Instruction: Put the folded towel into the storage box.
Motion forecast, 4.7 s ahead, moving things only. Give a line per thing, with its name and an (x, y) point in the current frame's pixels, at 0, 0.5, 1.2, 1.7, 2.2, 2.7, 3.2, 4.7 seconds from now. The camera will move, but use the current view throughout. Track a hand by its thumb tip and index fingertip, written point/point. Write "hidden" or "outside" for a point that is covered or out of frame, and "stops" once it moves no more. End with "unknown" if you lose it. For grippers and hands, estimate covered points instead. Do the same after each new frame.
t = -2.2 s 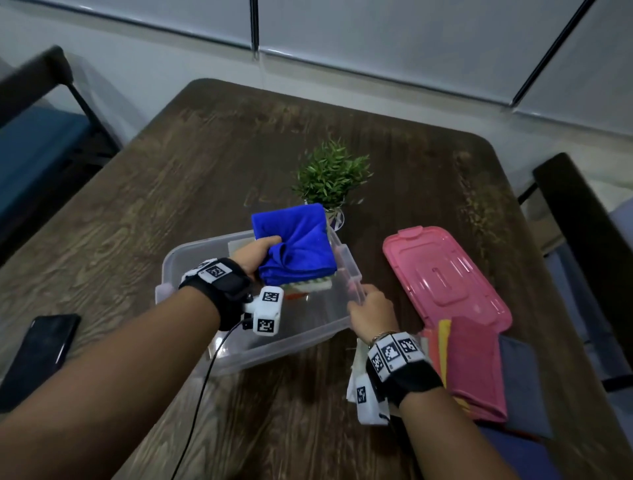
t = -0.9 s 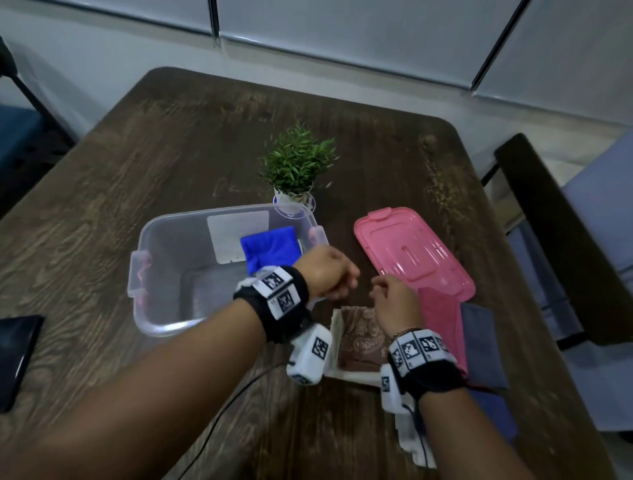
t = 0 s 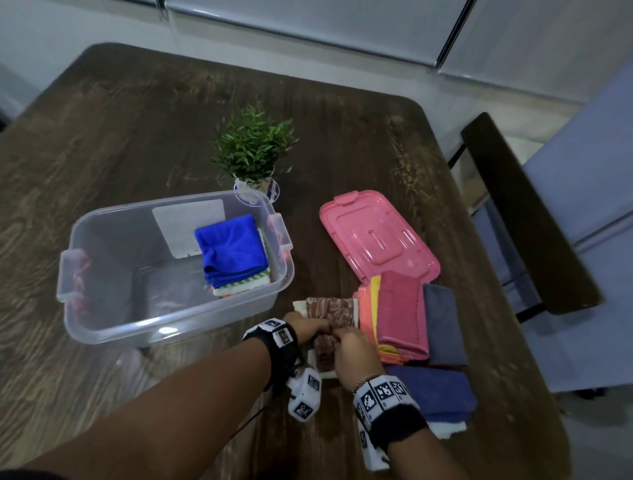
clear plastic storage box: (176, 267) (176, 267) (186, 277) (192, 261) (195, 253) (212, 258) (207, 261) (207, 261)
brown patterned towel stack: (328, 325) (322, 296) (176, 225) (180, 246) (202, 250) (205, 255) (209, 262) (209, 262)
left hand: (331, 327)/(315, 326) (315, 294)/(320, 266) (170, 223)/(170, 228) (172, 247)/(171, 252) (194, 255)/(189, 243) (228, 200)/(228, 207) (359, 296)/(368, 305) (402, 310)/(396, 306)
right hand: (338, 341)/(331, 328) (324, 288)/(358, 259) (259, 240)/(266, 209) (273, 270)/(265, 231) (282, 276)/(276, 234) (307, 258)/(316, 224) (411, 307)/(410, 298) (403, 310)/(430, 292)

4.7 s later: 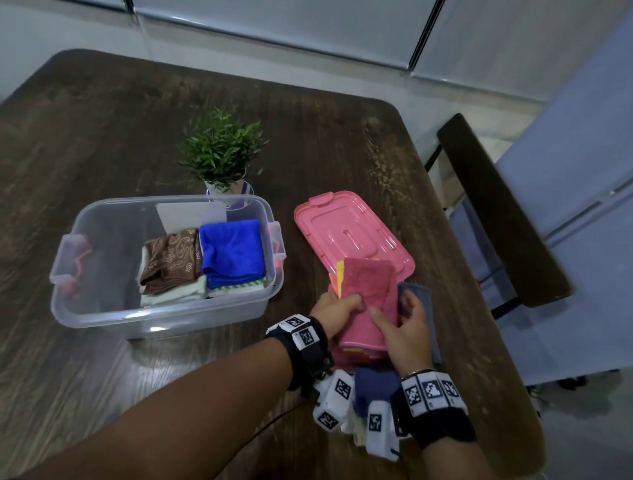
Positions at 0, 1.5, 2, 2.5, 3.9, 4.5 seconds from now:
clear plastic storage box: (166, 265) (161, 254) (159, 253) (155, 251) (172, 264) (172, 264)
pink, yellow and orange towel stack: (366, 302) (231, 274) (247, 292) (262, 308) stops
pink towel stack: (341, 321) (341, 321) (341, 321) (341, 321) (341, 315) (317, 249)
left hand: (366, 307)/(363, 303) (221, 294)/(234, 275) unknown
right hand: (368, 307)/(396, 289) (250, 279)/(267, 229) (252, 279)/(268, 231) (254, 281)/(268, 234) (355, 337)/(349, 330) (325, 253)/(343, 227)

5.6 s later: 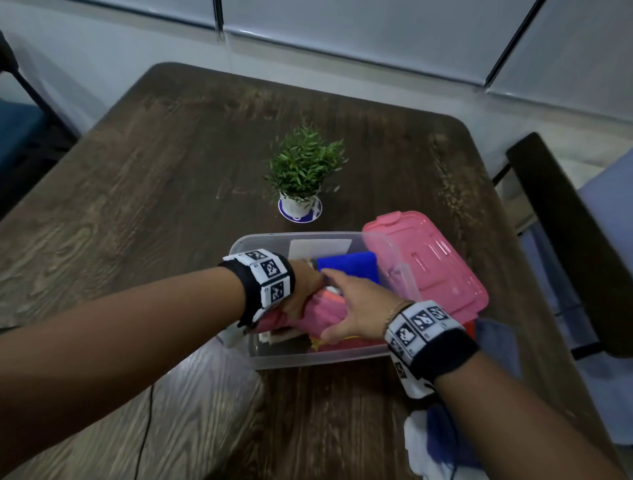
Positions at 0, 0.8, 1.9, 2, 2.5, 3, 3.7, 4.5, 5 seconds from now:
clear plastic storage box: (321, 299) (327, 294) (324, 310) (318, 299) (307, 291) stops
pink towel stack: (309, 313) hidden (288, 330) stops
navy blue towel stack: (447, 437) (447, 437) (447, 437) (447, 437) (447, 437) (474, 451) (425, 427) (478, 435) (409, 306)
gray towel with red one beneath: (498, 346) (498, 346) (498, 346) (498, 346) (508, 358) (506, 367) stops
right hand: (322, 339)/(323, 271) (363, 360)/(357, 321) (363, 351)/(366, 348) (354, 341)/(359, 340) (505, 378)/(529, 383) (466, 428)/(488, 435) (415, 412)/(432, 400) (465, 404)/(456, 375) (434, 279)/(414, 273)

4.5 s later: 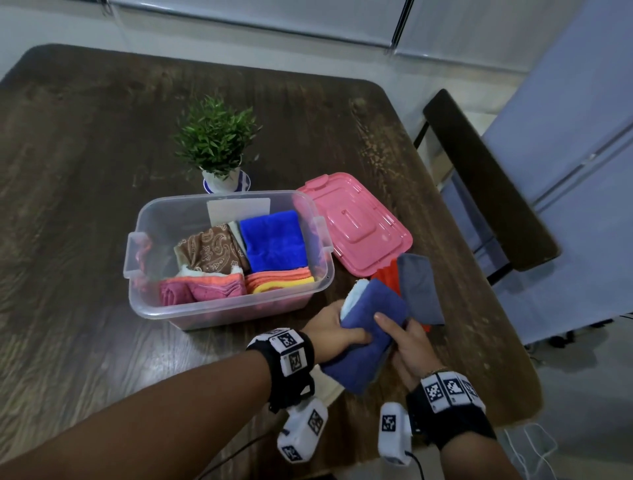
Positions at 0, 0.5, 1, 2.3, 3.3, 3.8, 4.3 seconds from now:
navy blue towel stack: (366, 332) (287, 231) (198, 242) (185, 240) stops
white folded towel: (328, 388) (328, 388) (328, 388) (310, 376) (232, 228) (241, 251) (254, 256)
left hand: (369, 339)/(364, 314) (299, 226)/(275, 212) (188, 240)/(185, 241) (280, 294)/(281, 291) (191, 263)/(201, 253) (240, 253)/(246, 227) (241, 271)/(251, 239)
right hand: (373, 319)/(375, 304) (332, 218)/(322, 219) (316, 276)/(314, 223) (329, 388)/(310, 342) (236, 218)/(248, 209) (256, 248)/(258, 239) (266, 239)/(272, 251)

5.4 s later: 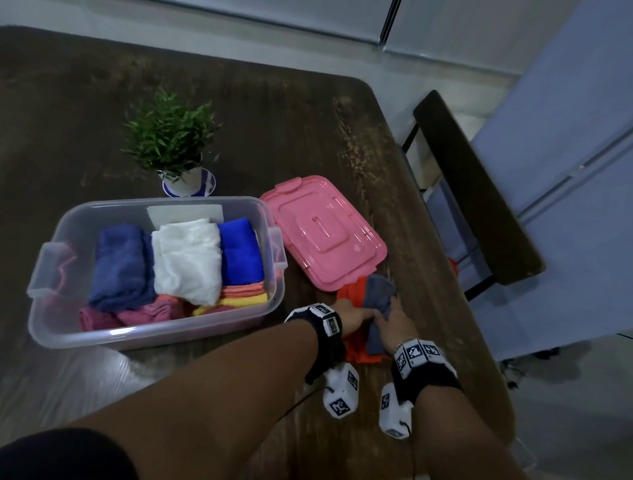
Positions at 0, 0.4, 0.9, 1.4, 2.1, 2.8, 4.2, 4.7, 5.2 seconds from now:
clear plastic storage box: (158, 272) (158, 272) (158, 272) (167, 266) (168, 269) (171, 272) (165, 281) (178, 272) (178, 272)
gray towel with red one beneath: (377, 310) (378, 306) (277, 241) (228, 245) (221, 259) (237, 270) (42, 255) stops
red folded towel: (354, 341) (354, 341) (354, 341) (354, 341) (354, 341) (349, 320) outside outside (97, 232)
red folded towel: (357, 311) (357, 311) (357, 311) (357, 311) (357, 311) (357, 317) (120, 173) (90, 184) (148, 236)
left hand: (375, 312)/(360, 312) (384, 299)/(375, 291) (302, 224)/(290, 215) (231, 242)/(231, 248) (241, 265)/(244, 235) (257, 272)/(258, 222) (129, 174)/(131, 159) (87, 180)/(77, 169) (146, 233)/(146, 238)
right hand: (376, 310)/(389, 294) (378, 307)/(397, 279) (306, 237)/(306, 229) (266, 284)/(282, 244) (268, 283)/(288, 242) (334, 325)/(384, 319) (224, 227)/(225, 209) (185, 253)/(193, 241) (190, 282)/(197, 271)

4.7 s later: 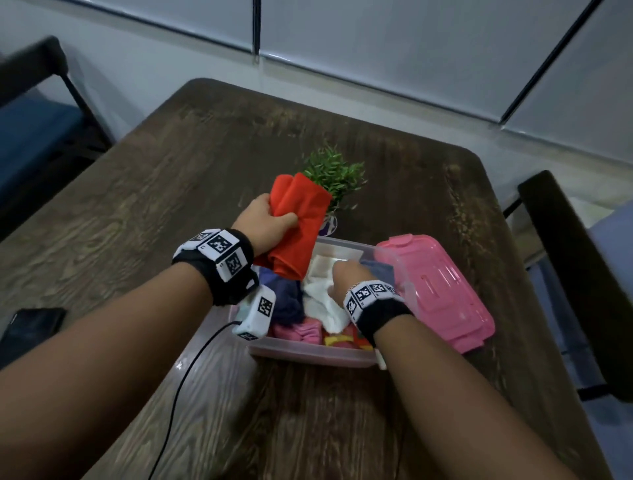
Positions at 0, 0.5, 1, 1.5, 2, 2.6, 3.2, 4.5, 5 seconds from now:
gray towel with red one beneath: (379, 273) (379, 273) (379, 273) (361, 290) (369, 299) (369, 299) (369, 299) (378, 301) (380, 288)
red folded towel: (295, 224) (307, 262) (300, 260) (295, 264) (310, 252) (330, 257) (317, 270) (294, 276) (295, 287)
red folded towel: (305, 224) (312, 266) (307, 267) (302, 272) (315, 260) (356, 263) (333, 291) stops
left hand: (297, 218)/(285, 207) (308, 263)/(300, 266) (297, 263)/(295, 266) (294, 267)/(293, 270) (321, 256)/(309, 249) (323, 255)/(331, 256) (325, 284)/(314, 285) (279, 262)/(270, 254) (309, 299)/(305, 271)
right hand: (333, 287)/(337, 277) (330, 312)/(332, 303) (318, 298)/(312, 289) (368, 307)/(349, 267) (357, 266)/(358, 250) (351, 256)/(366, 233) (337, 313)/(329, 289) (362, 298)/(368, 273) (365, 289)/(374, 278)

